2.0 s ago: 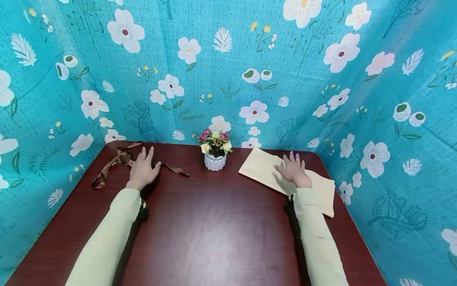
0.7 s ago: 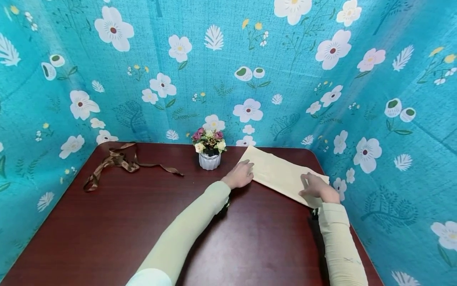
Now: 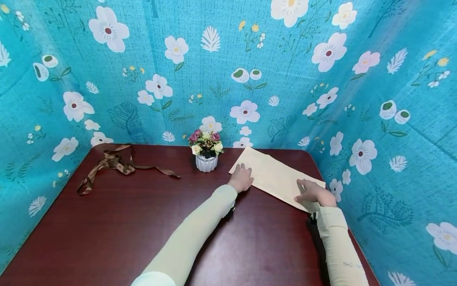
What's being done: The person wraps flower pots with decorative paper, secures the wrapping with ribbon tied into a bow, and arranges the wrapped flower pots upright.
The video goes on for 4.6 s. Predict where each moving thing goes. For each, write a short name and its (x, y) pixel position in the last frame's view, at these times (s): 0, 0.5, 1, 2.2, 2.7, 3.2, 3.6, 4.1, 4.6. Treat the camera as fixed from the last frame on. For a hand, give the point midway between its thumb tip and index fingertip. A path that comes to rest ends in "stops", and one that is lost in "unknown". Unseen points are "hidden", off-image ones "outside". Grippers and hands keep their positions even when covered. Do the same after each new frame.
cream and green wrapping paper: (277, 179) (276, 180) (275, 181) (261, 194) (253, 203) (244, 211) (235, 216) (229, 218) (223, 220)
left hand: (256, 174) (255, 175) (252, 175) (235, 188) (228, 190) (219, 190) (213, 190) (213, 193) (209, 194)
right hand: (300, 190) (299, 192) (297, 196) (282, 219) (280, 232) (277, 233) (256, 238) (244, 245) (234, 250)

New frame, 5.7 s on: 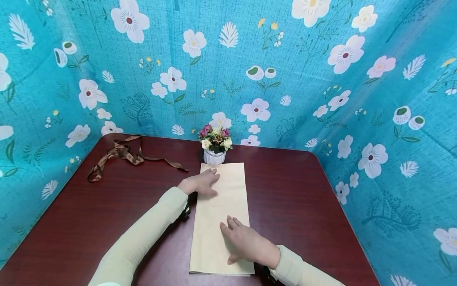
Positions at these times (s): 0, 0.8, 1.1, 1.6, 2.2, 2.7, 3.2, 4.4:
cream and green wrapping paper: (222, 213) (224, 204) (225, 205) (228, 207) (230, 209) (231, 210) (231, 211) (214, 216)
left hand: (223, 185) (225, 177) (225, 177) (227, 181) (229, 182) (230, 183) (237, 170) (196, 171)
right hand: (228, 245) (230, 234) (231, 233) (236, 221) (253, 193) (255, 194) (244, 187) (235, 216)

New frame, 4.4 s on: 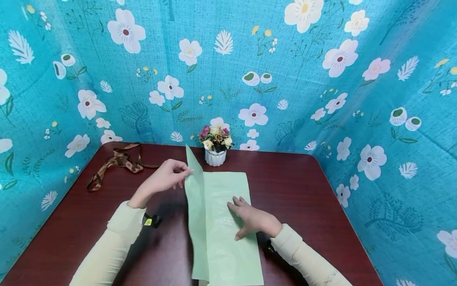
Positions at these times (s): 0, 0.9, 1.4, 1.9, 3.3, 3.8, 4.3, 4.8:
cream and green wrapping paper: (213, 222) (215, 220) (217, 219) (226, 216) (231, 215) (224, 214) (217, 214) (216, 214)
left hand: (194, 177) (177, 182) (197, 195) (206, 213) (210, 211) (203, 209) (196, 209) (193, 210)
right hand: (235, 221) (251, 219) (254, 217) (260, 217) (264, 219) (257, 216) (251, 214) (249, 214)

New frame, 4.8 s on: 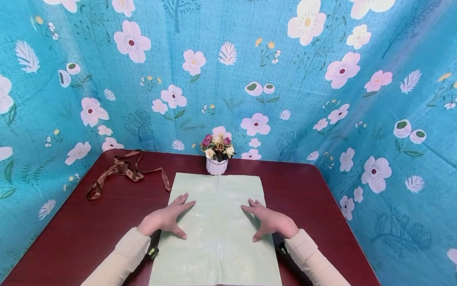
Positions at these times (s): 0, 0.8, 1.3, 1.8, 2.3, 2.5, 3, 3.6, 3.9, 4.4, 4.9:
white pot with flowers: (217, 157) (217, 157) (217, 157) (217, 157) (217, 157) (216, 158) (216, 156) (215, 152) (214, 153) (213, 160) (210, 172)
left hand: (194, 220) (194, 226) (189, 253) (188, 256) (188, 258) (188, 259) (201, 253) (207, 254) stops
right hand: (251, 225) (251, 223) (253, 224) (246, 191) (230, 168) (222, 165) (219, 163) (219, 157) (219, 158) (221, 167) (220, 177)

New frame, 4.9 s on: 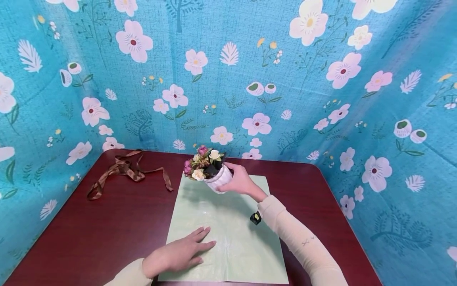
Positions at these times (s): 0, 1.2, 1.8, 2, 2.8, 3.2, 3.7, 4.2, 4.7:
white pot with flowers: (213, 172) (207, 186) (205, 193) (203, 196) stops
left hand: (213, 254) (219, 243) (219, 242) (219, 243) (219, 242) (219, 243) (219, 243) (219, 243) (222, 239)
right hand: (222, 176) (218, 191) (216, 197) (215, 199) (213, 198) (212, 197) (212, 198) (213, 196) (220, 183)

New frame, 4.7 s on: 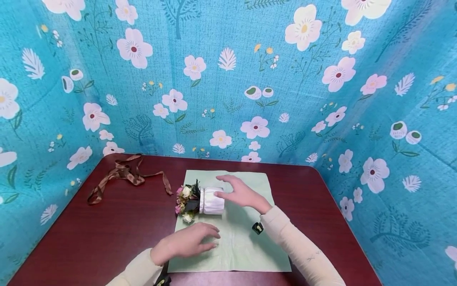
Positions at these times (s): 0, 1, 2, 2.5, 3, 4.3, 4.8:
cream and green wrapping paper: (228, 218) (228, 218) (230, 217) (231, 216) (230, 217) (223, 216) (210, 214)
white pot with flowers: (201, 201) (203, 200) (204, 201) (203, 201) (203, 200) (186, 205) (186, 205)
left hand: (221, 241) (221, 202) (220, 203) (220, 202) (221, 200) (218, 181) (208, 183)
right hand: (220, 185) (272, 195) (276, 199) (267, 183) (251, 177) (219, 188) (218, 190)

